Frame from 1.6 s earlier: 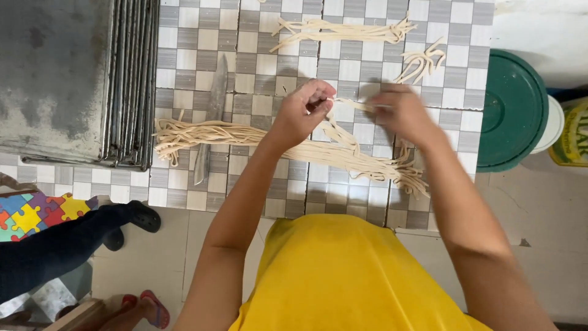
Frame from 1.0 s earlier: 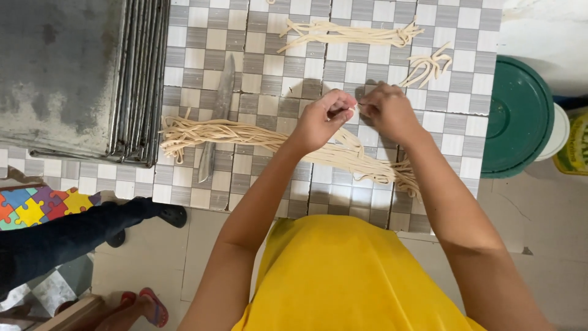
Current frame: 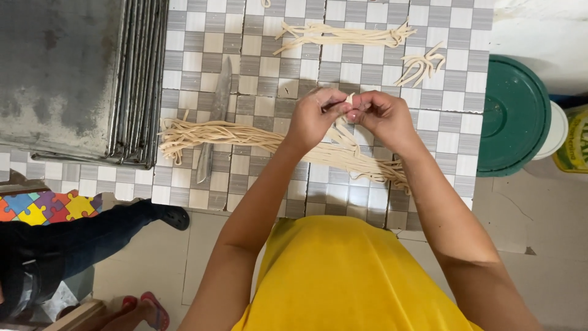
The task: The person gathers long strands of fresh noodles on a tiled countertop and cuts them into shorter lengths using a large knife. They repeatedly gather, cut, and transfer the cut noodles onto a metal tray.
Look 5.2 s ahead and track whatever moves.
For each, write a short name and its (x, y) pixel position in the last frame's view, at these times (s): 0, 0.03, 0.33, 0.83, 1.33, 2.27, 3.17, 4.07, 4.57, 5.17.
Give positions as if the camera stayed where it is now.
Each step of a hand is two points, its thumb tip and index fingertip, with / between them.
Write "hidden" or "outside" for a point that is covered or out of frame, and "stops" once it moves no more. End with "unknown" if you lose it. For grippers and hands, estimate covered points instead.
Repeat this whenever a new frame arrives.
loose noodle strands: (348, 106) (347, 105) (349, 107) (352, 107) (499, 93) (368, 17) hidden hidden hidden hidden
short noodle strip: (340, 138) (340, 138) (340, 138) (340, 138) (340, 138) (340, 138) (340, 128) (350, 114) (349, 104) (347, 91)
left hand: (348, 106)/(345, 97) (348, 107)/(344, 98) (349, 109)/(346, 104) (339, 103)/(340, 106) (190, 73)/(200, 72) (333, 55)/(337, 59) (346, 116)/(348, 113) (307, 112)/(299, 102) (285, 98)/(278, 92) (349, 97)/(347, 73)
right hand: (346, 114)/(350, 103) (346, 114)/(349, 103) (350, 113)/(351, 106) (373, 100)/(371, 100) (557, 67)/(554, 73) unknown

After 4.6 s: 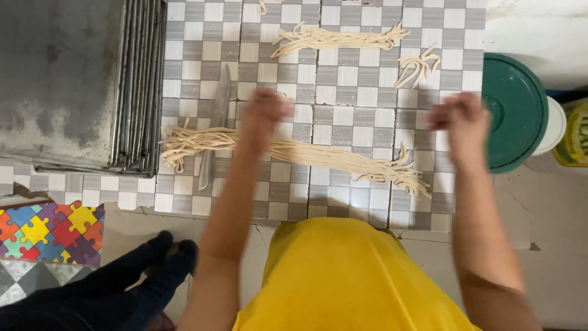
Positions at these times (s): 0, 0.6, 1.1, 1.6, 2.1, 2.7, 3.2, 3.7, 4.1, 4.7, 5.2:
large kitchen knife: (218, 121) (218, 121) (218, 121) (216, 105) (185, 97) (72, 111) (363, 54) (352, 51) (347, 44) (504, 129) (422, 151)
short noodle bundle: (340, 40) (340, 40) (343, 32) (319, 32) (315, 43) (315, 43) (336, 32) (339, 41) (339, 40) (392, 46) (389, 37)
short noodle strip: (343, 106) (338, 92) (358, 24) hidden hidden hidden hidden hidden hidden hidden hidden
left hand: (282, 103)/(275, 97) (345, 101)/(342, 77) (333, 30)/(333, 26) (223, 117)/(210, 119) (192, 103)/(190, 108) (116, 104)/(116, 116) (329, 33)/(331, 27) (340, 51)/(338, 35) (341, 55)/(341, 44) (423, 89)/(423, 33) (360, 126)/(362, 100)
right hand: (446, 109)/(445, 105) (352, 94)/(345, 91) (394, 31)/(395, 29) (359, 42)/(364, 30) (359, 56)/(359, 53) (227, 163)/(222, 150) (351, 92)/(354, 101) (355, 79)/(361, 82) (347, 83)/(358, 78) (480, 155)/(478, 164) (390, 185)/(419, 173)

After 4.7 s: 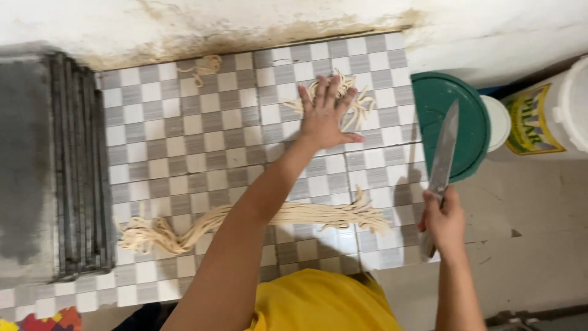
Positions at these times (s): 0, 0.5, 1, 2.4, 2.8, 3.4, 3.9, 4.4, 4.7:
large kitchen knife: (442, 165) (373, 199) (346, 195) (327, 175) (360, 112) (326, 203) (364, 118) (322, 214) (313, 210)
long thick noodle bundle: (271, 214) (271, 214) (253, 190) (232, 205) (263, 195) (262, 199) (264, 209) (275, 202) (272, 205)
short noodle bundle: (329, 97) (328, 84) stops
cut noodle pieces: hidden hidden hidden (351, 166) (352, 122) (353, 121) (354, 130) (357, 137) (357, 137)
left hand: (364, 135)/(352, 85) (316, 176)/(312, 151) (277, 207)/(263, 183) (304, 213)/(304, 193) (370, 184)/(371, 166) (315, 201)/(316, 190) (336, 210)/(356, 195) (309, 222)/(301, 195) (312, 218)/(310, 211)
right hand: (429, 190)/(430, 198) (352, 235)/(378, 215) (338, 220)/(349, 219) (339, 196)/(346, 193) (369, 127)/(379, 130) (337, 233)/(342, 227) (376, 137)/(378, 140) (337, 250)/(342, 239) (324, 239)/(331, 227)

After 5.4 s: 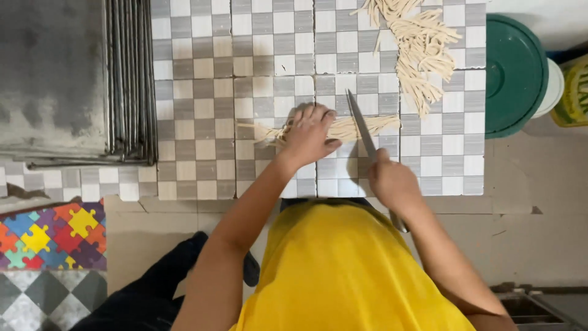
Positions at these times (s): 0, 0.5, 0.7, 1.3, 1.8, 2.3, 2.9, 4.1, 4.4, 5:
large kitchen knife: (367, 140) (363, 102) (393, 80) (310, 148) (449, 88) (450, 81) (480, 97) (465, 291) (453, 312) (375, 327)
long thick noodle bundle: (322, 130) (306, 131) (300, 130) (299, 136) (281, 150) (412, 63) hidden hidden hidden hidden
short noodle bundle: (388, 8) (388, 8) (388, 8) (388, 8) (388, 8) (388, 8) outside outside stops
cut noodle pieces: (424, 55) (424, 55) (419, 56) (413, 66) (413, 66) (427, 37) outside hidden hidden hidden
left hand: (340, 146)/(333, 119) (352, 130)/(350, 123) (334, 146)/(325, 110) (301, 150)/(295, 131) (300, 169)/(275, 122) (425, 91)/(414, 34) outside (420, 135)/(429, 127) (422, 149)/(430, 145) (500, 296)/(500, 293)
right hand: (373, 169)/(379, 166) (364, 129)/(373, 126) (386, 115)/(395, 117) (323, 179)/(328, 175) (428, 119)/(433, 122) (437, 107)/(443, 109) (464, 120)/(464, 120) (427, 287)/(433, 290) (421, 310)/(426, 312) (364, 324)/(358, 324)

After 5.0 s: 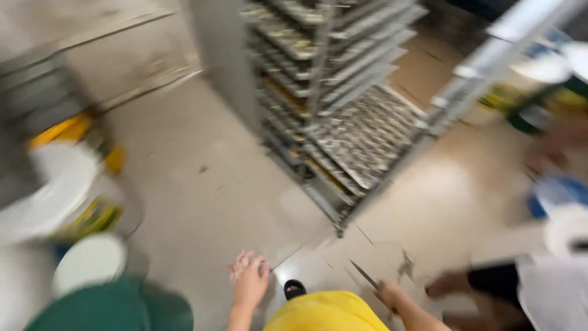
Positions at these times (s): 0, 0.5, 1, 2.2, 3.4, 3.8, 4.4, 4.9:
large kitchen knife: (369, 279) (328, 241) (283, 186) (292, 321) outside outside outside outside
left hand: (267, 267)/(266, 263) (329, 226)/(320, 239) (291, 191)/(283, 202) outside/(269, 327) outside outside outside outside
right hand: (375, 293)/(380, 295) (330, 250)/(337, 256) (279, 217)/(286, 222) (261, 327)/outside outside outside outside outside

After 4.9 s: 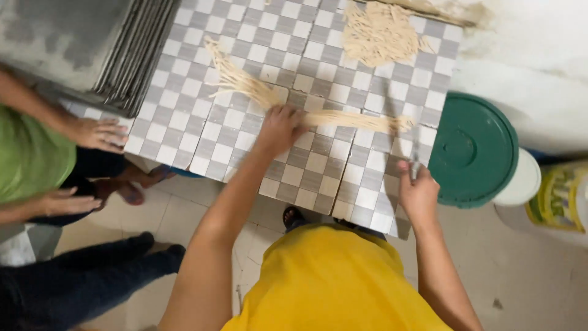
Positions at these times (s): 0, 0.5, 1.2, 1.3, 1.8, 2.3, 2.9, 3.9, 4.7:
large kitchen knife: (415, 147) (362, 139) (391, 103) (395, 116) (337, 146) (382, 118) (330, 164) (356, 174) (296, 155)
long thin noodle bundle: (299, 114) (291, 139) (314, 129) (317, 128) (296, 135) (301, 147) (308, 145) (300, 140) (272, 133)
cut noodle pieces: hidden hidden (374, 112) (375, 114) (382, 116) (370, 121) (374, 126) stops
left hand: (307, 129)/(303, 113) (345, 131)/(342, 117) (385, 146)/(379, 127) (356, 144)/(347, 118) (337, 151)/(331, 139) (347, 177)/(345, 139) (326, 162)/(321, 147) (292, 141)/(286, 138) (281, 154)/(277, 147)
right hand: (399, 163)/(409, 168) (366, 165)/(375, 167) (397, 128)/(402, 128) (396, 145)/(400, 145) (343, 177)/(349, 172) (377, 142)/(384, 142) (337, 198)/(341, 194) (368, 197)/(371, 195) (308, 180)/(314, 173)

